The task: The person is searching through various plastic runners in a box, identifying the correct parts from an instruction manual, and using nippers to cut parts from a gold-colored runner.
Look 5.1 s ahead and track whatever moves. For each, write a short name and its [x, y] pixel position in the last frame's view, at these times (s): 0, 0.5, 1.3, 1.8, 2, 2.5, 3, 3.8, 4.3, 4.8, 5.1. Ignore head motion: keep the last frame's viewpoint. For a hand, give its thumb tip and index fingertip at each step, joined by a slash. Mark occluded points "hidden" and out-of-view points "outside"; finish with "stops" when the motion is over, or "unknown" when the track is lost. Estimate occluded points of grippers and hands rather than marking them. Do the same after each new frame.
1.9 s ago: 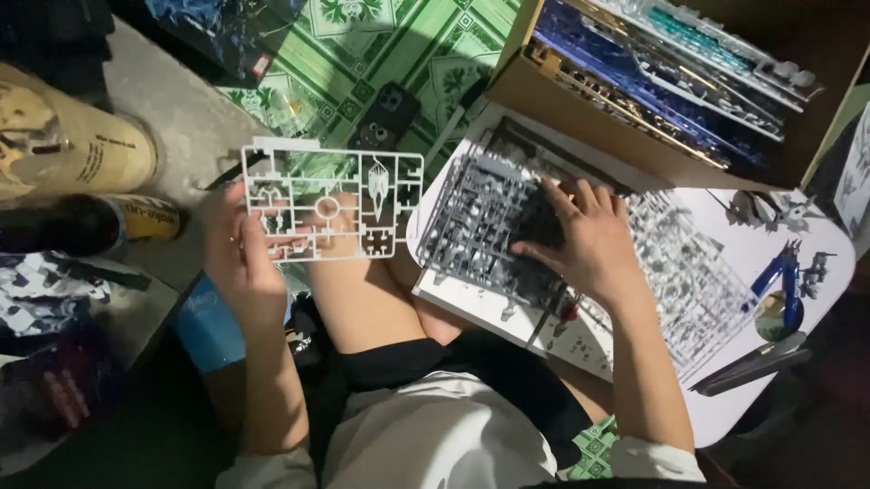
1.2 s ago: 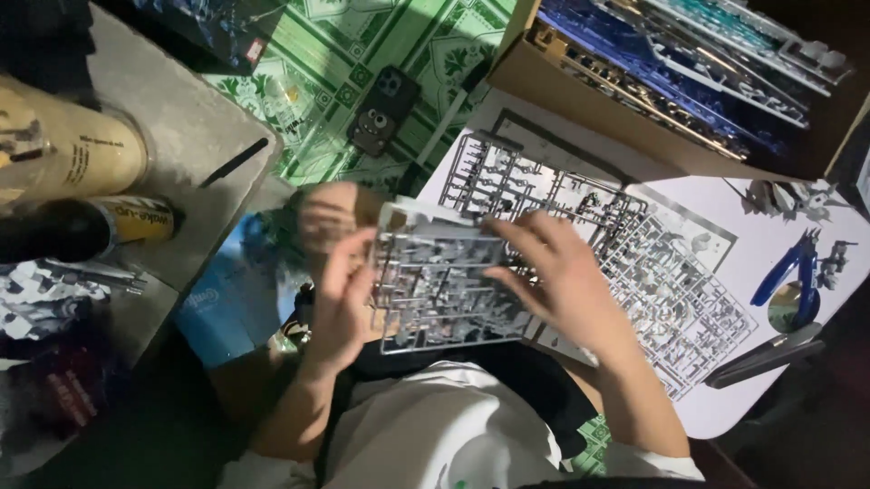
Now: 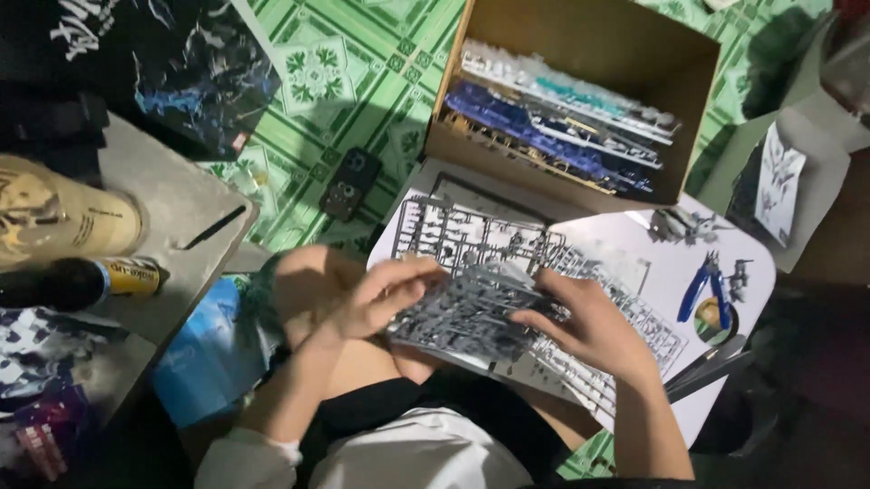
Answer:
stack of dark gray runners: [469, 315] [586, 313] [590, 206] [550, 262] [555, 261] [549, 275] [554, 278] [557, 281] [549, 280] [540, 280] [533, 280]
bunch of assorted blue, gold and gray runners: [557, 120] [591, 132] [611, 56] [611, 94] [606, 100] [587, 107] [597, 97] [588, 95] [587, 99] [595, 106] [589, 107]
left hand: [441, 290]/[452, 273] [534, 171]/[582, 98] [595, 82]/[611, 12] [539, 93]/[599, 17] [534, 121]/[609, 12] [506, 218]/[534, 169] [579, 133]/[566, 126] [528, 152]/[569, 128] [512, 178]/[523, 131] [494, 101]/[490, 121] [497, 103]/[524, 115]
right hand: [517, 318]/[531, 302] [623, 319]/[637, 310] [611, 223]/[623, 210] [574, 276]/[585, 267] [575, 278]/[593, 274] [569, 285]/[577, 276] [568, 281]/[576, 270] [573, 283]/[589, 271] [573, 287]/[573, 276] [566, 288]/[582, 281] [566, 286]/[575, 276]

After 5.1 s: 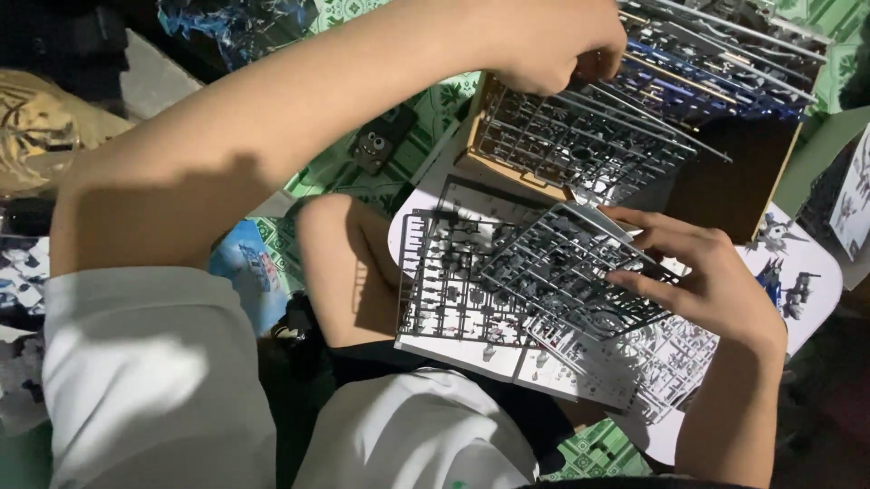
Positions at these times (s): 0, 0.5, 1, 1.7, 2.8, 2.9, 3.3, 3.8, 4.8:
stack of dark gray runners: [574, 272] [585, 273] [619, 276] [676, 273] [704, 260] [728, 259] [855, 164] [718, 118] [617, 144]
bunch of assorted blue, gold and gray runners: [680, 75] [680, 76] [676, 78] [649, 76] [663, 72] [663, 69] [629, 68] [591, 33] [665, 60]
left hand: [564, 59]/[594, 77] [564, 61]/[588, 72] [515, 62]/[570, 60] [498, 102]/[503, 81] [536, 126]/[551, 117] [517, 105]/[528, 103] [506, 108]/[522, 112] [522, 135]/[520, 158] [547, 140]/[540, 126]
right hand: [611, 284]/[623, 274] [619, 279]/[641, 276] [658, 283]/[683, 282] [733, 288]/[762, 292] [766, 280]/[776, 273] [793, 284]/[806, 275] outside [792, 128]/[830, 129] [641, 124]/[639, 99]

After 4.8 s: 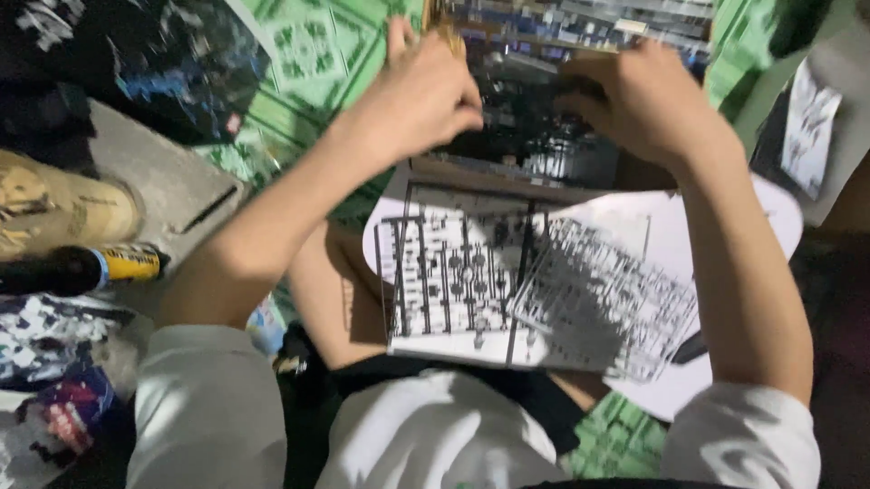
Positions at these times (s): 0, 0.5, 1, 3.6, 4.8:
large black runner: [455, 274] [455, 274] [455, 274] [657, 104] [664, 96]
bunch of assorted blue, gold and gray runners: [571, 34] [571, 45] [571, 59] [556, 96] [560, 89]

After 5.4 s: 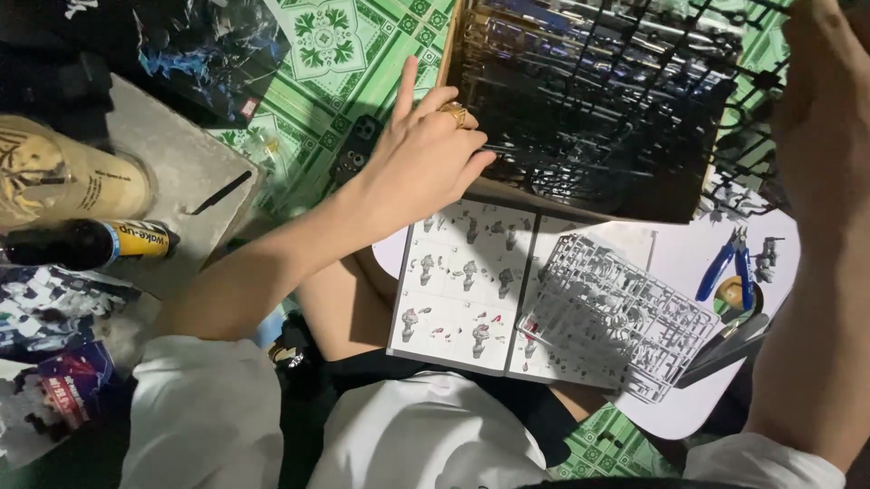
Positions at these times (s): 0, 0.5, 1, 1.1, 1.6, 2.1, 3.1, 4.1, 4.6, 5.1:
large black runner: [652, 88] [628, 94] [648, 79] [677, 84] [677, 85] [586, 99] [579, 119] [603, 64] [606, 93] [569, 138]
bunch of assorted blue, gold and gray runners: [585, 88] [582, 94] [589, 72] [590, 78] [588, 79] [562, 76] [575, 57] [577, 71] [585, 59] [598, 80]
left hand: [494, 160]/[483, 155] [480, 163]/[481, 171] [486, 126]/[489, 107] [483, 122]/[492, 96] [469, 133]/[489, 116] [439, 150]/[436, 171] [450, 154]/[455, 183] [455, 121]/[457, 136] [457, 88]/[456, 105] [501, 96]/[499, 85]
right hand: [787, 68]/[800, 6] [767, 61]/[761, 41] [776, 27]/[765, 28] [808, 33]/[809, 2] [817, 60]/[841, 11] [669, 7]/[666, 63] [657, 69]/[617, 87] outside/[716, 18] [756, 80]/[745, 76] [574, 137]/[573, 144]

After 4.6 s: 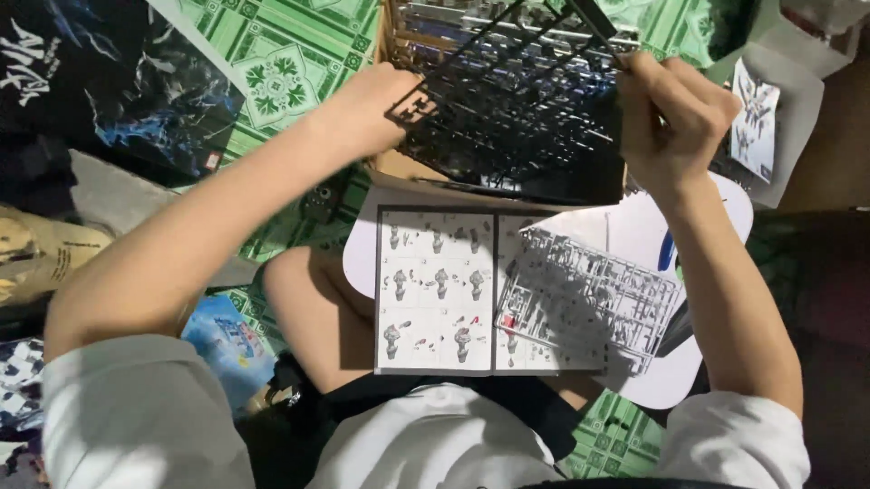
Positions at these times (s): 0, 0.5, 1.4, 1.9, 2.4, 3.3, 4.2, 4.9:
large black runner: [517, 95] [495, 139] hidden hidden hidden hidden hidden hidden
stack of white runners: [587, 302] [587, 302] [584, 300] [583, 312] [773, 183] [501, 80] [489, 76] [512, 65]
bunch of assorted blue, gold and gray runners: [503, 68] [516, 85] [514, 108] [511, 105] [501, 127] [486, 168] [497, 161] [495, 144]
left hand: [394, 111]/[397, 126] [433, 112]/[431, 103] [440, 126]/[432, 116] [439, 75]/[437, 53] [447, 149]/[449, 35] [460, 100]/[460, 62] [486, 222]/[475, 195] [452, 218]/[473, 200]
right hand: [637, 64]/[625, 62] [500, 138]/[500, 144] [600, 278]/[609, 238] [598, 309]/[607, 294] [780, 288]/[767, 244] [500, 75]/[489, 57] [484, 83]/[487, 50] [527, 189]/[527, 168]

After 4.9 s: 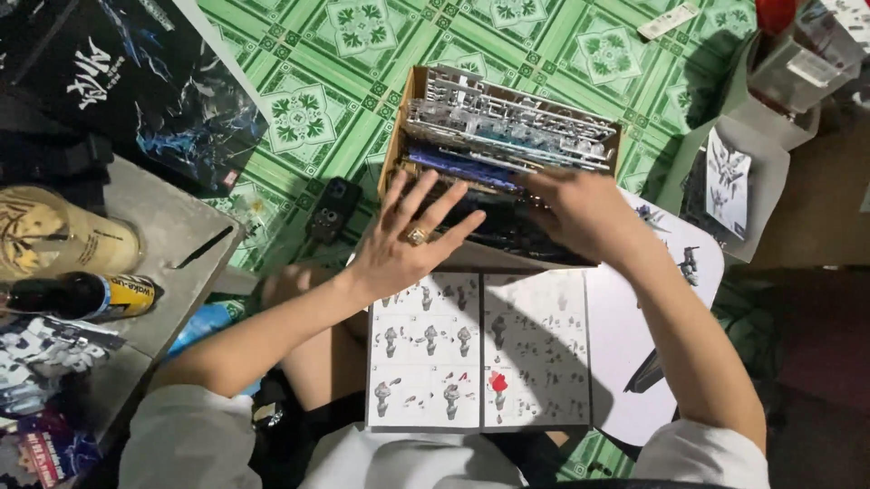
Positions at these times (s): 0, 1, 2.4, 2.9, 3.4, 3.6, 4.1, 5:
stack of white runners: [517, 111] [517, 111] [517, 111] [517, 111] [517, 111] [517, 111] [517, 111] [521, 90]
bunch of assorted blue, gold and gray runners: [500, 170] [515, 153] hidden hidden [515, 169] [514, 154] [506, 151] [500, 162]
left hand: [458, 230]/[478, 213] [458, 182]/[448, 178] unknown
right hand: [525, 212]/[527, 195] [537, 189]/[518, 144] [483, 327]/[490, 282] [507, 307]/[517, 271] [554, 287]/[551, 271] [573, 222]/[567, 214] [551, 182]/[538, 168] [557, 157]/[549, 138]

